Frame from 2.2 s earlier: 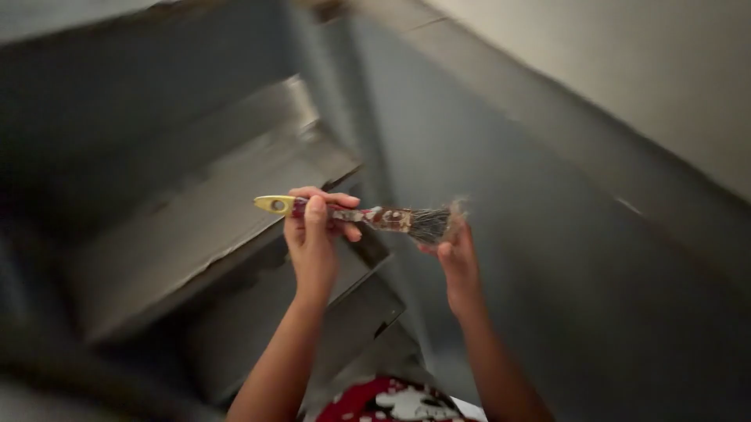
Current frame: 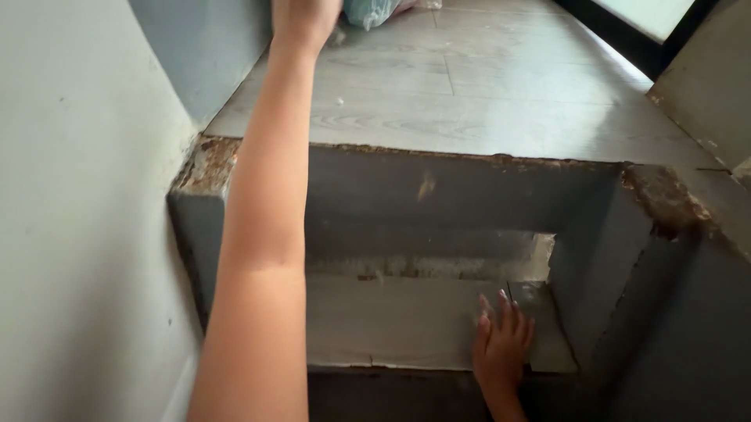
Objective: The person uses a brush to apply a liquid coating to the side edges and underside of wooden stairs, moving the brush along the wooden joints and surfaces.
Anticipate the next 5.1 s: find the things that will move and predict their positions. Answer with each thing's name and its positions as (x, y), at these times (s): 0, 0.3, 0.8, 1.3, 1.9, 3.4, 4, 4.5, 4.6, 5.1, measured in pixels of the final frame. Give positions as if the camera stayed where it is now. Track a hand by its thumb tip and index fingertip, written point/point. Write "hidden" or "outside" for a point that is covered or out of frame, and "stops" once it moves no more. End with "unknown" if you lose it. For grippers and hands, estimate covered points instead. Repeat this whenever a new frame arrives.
paintbrush with yellow-tipped handle: hidden (322, 34) (502, 115) (575, 271) (281, 241) (395, 396) outside outside outside outside
left hand: outside (328, 32)/(332, 26) (509, 110)/(506, 105) (581, 283)/(586, 271) (316, 267)/(316, 257) outside/(369, 413) outside outside outside outside
right hand: (484, 319)/(488, 301) (482, 319)/(486, 303) (481, 317)/(487, 298) (465, 320)/(489, 298) (478, 321)/(486, 300) (439, 336)/(437, 339) outside outside outside outside

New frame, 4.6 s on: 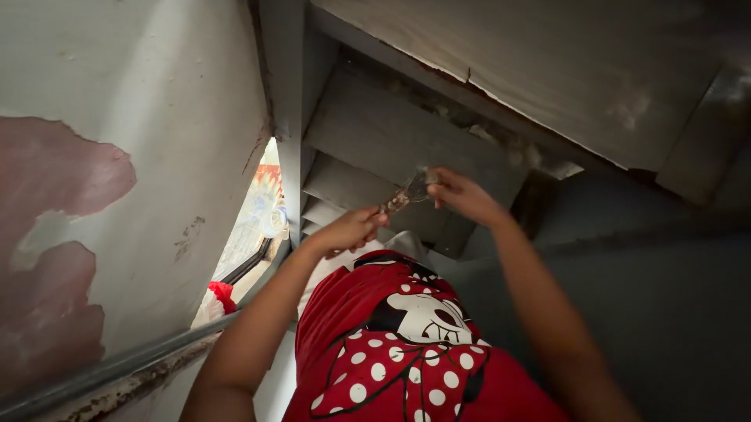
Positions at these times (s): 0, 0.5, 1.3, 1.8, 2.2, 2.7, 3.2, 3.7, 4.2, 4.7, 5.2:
paintbrush with yellow-tipped handle: (390, 206) (403, 214) (373, 165) (389, 152) (380, 142) (370, 131) outside outside outside outside outside
left hand: (386, 217)/(387, 224) (405, 223)/(399, 232) (368, 188)/(376, 172) (382, 147)/(387, 144) (358, 162)/(360, 157) (362, 140)/(359, 141) outside outside outside outside outside
right hand: (430, 189)/(429, 176) (435, 200)/(437, 192) (443, 186)/(451, 193) (434, 192)/(440, 187) (421, 186)/(427, 174) (453, 169)/(454, 169) (649, 111)/(680, 90) (674, 110)/(718, 87) (674, 108)/(713, 87) (676, 110)/(707, 90) (675, 110)/(702, 90)

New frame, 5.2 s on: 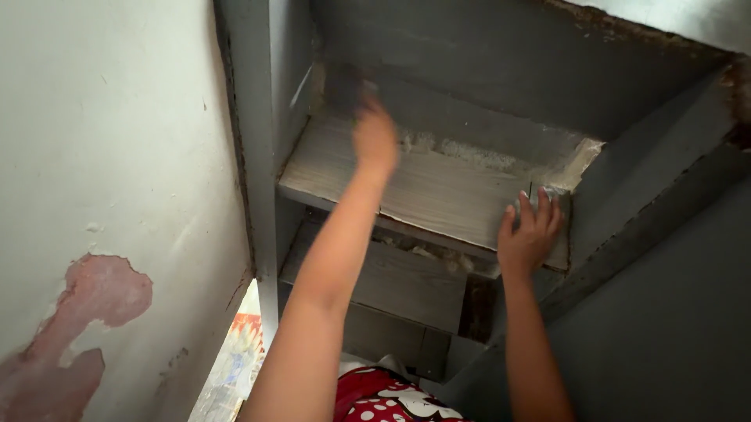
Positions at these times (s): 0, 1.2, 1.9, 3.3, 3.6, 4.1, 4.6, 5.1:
paintbrush with yellow-tipped handle: (368, 96) (448, 172) (474, 140) (530, 148) (464, 134) (537, 161) (545, 157) (524, 167)
left hand: (379, 118)/(368, 98) (435, 187)/(439, 158) (479, 160)/(474, 144) (523, 164)/(518, 157) (455, 141)/(450, 138) (506, 182)/(509, 168) (508, 188)/(518, 161) (493, 193)/(498, 170)

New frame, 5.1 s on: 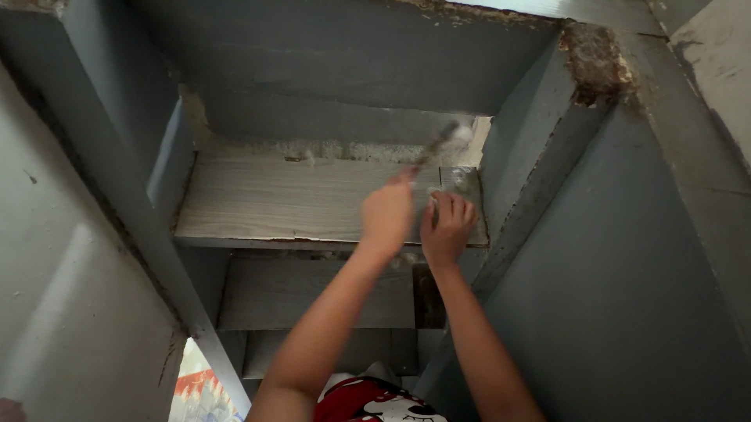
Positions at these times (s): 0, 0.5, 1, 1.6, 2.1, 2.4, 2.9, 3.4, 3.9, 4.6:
paintbrush with yellow-tipped handle: (425, 158) (438, 147) (431, 149) (437, 137) (440, 149) (445, 153) (449, 136) (437, 130) (432, 138) (433, 156)
left hand: (403, 190)/(402, 166) (423, 159)/(428, 150) (415, 161)/(418, 161) (432, 160)/(434, 139) (435, 164)/(432, 150) (439, 160)/(438, 156) (439, 124)/(439, 124) (429, 124)/(433, 121) (423, 122)/(423, 122) (420, 142)/(419, 140)
right hand: (432, 202)/(434, 194) (434, 206)/(435, 198) (435, 204)/(434, 199) (434, 206)/(435, 202) (431, 206)/(436, 204) (434, 206)/(434, 204) (435, 204)/(434, 202) (433, 205)/(431, 204) (433, 206)/(432, 204) (446, 211)/(447, 204)

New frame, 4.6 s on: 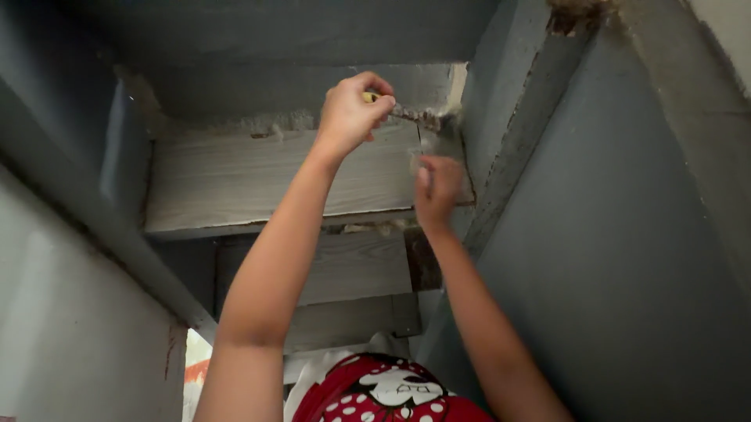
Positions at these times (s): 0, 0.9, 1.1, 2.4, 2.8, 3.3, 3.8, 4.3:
paintbrush with yellow-tipped handle: (405, 113) (432, 120) (410, 87) (420, 169) (418, 158) (410, 120) (343, 98) (424, 100)
left hand: (389, 99)/(388, 97) (421, 77)/(427, 88) (397, 49)/(404, 64) (393, 145)/(404, 160) (387, 110)/(399, 125) (386, 79)/(395, 91) (355, 75)/(357, 84) (426, 140)/(428, 132)
right hand: (426, 171)/(426, 163) (489, 171)/(510, 144) (490, 172)/(510, 145) (499, 186)/(525, 153) (497, 183)/(523, 151) (495, 182)/(520, 150) (494, 179)/(518, 150) (492, 178)/(513, 148)

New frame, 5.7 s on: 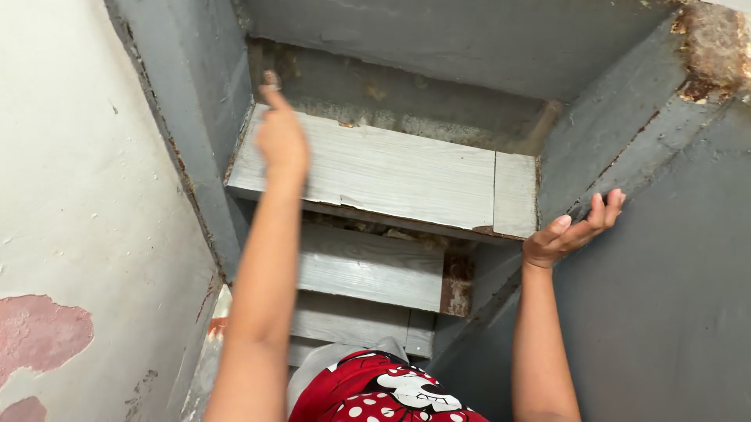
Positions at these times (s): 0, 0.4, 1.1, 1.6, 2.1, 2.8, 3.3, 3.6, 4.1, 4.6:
paintbrush with yellow-tipped handle: (272, 94) (476, 125) (409, 100) (374, 92) (305, 89) (382, 106) (523, 120) (494, 145) outside outside
left hand: (291, 110)/(266, 89) (452, 137)/(448, 125) (416, 129)/(403, 103) (387, 118)/(374, 97) (324, 98)/(326, 107) (378, 134)/(380, 116) (514, 136)/(514, 119) (472, 161)/(484, 142) (462, 398)/(479, 409) outside
right hand: (566, 216)/(594, 195) (568, 217)/(593, 195) (566, 215)/(592, 194) (561, 214)/(590, 194) (564, 214)/(591, 193) (565, 216)/(592, 194) (564, 215)/(592, 195) (561, 230)/(597, 207) outside outside

